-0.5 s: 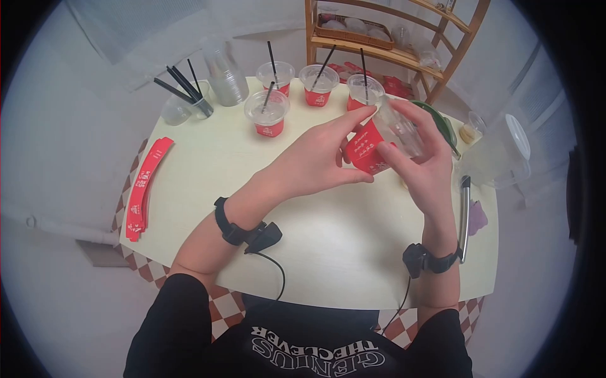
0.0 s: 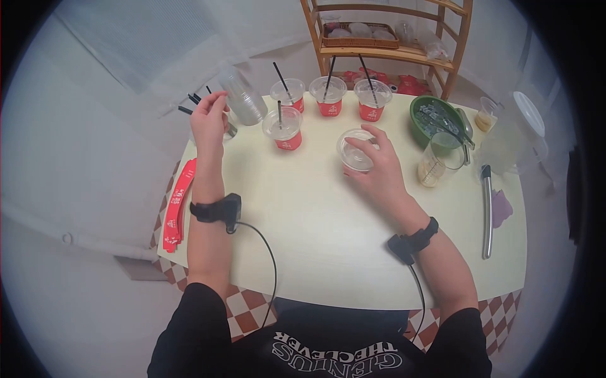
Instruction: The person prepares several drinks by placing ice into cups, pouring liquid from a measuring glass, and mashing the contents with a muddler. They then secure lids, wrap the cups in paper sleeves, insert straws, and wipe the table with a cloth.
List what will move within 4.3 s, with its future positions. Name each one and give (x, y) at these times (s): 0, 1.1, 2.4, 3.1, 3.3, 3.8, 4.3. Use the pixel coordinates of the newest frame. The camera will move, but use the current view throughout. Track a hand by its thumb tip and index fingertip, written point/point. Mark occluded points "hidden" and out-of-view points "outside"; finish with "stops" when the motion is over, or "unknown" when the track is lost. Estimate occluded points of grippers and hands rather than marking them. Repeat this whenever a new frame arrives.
clear plastic cup with red sleeve: (358, 153) (356, 153) (357, 155) (336, 126) stops
black straw: (209, 91) (216, 94) (364, 136) (334, 109) stops
purple cloth: (501, 207) (501, 207) (501, 207) (501, 207) (501, 207) (501, 208) (475, 222)
left hand: (225, 98)/(226, 94) (215, 91)/(214, 94) (351, 141)/(350, 131) (333, 194)/(319, 211) (325, 188)/(310, 212) (320, 181)/(308, 207) (280, 168)/(293, 195)
right hand: (349, 170)/(349, 138) (344, 173)/(376, 118) (345, 174)/(374, 120) (324, 141)/(350, 100) (329, 153)/(361, 113) (501, 209)/(503, 199) (476, 233)/(485, 215)

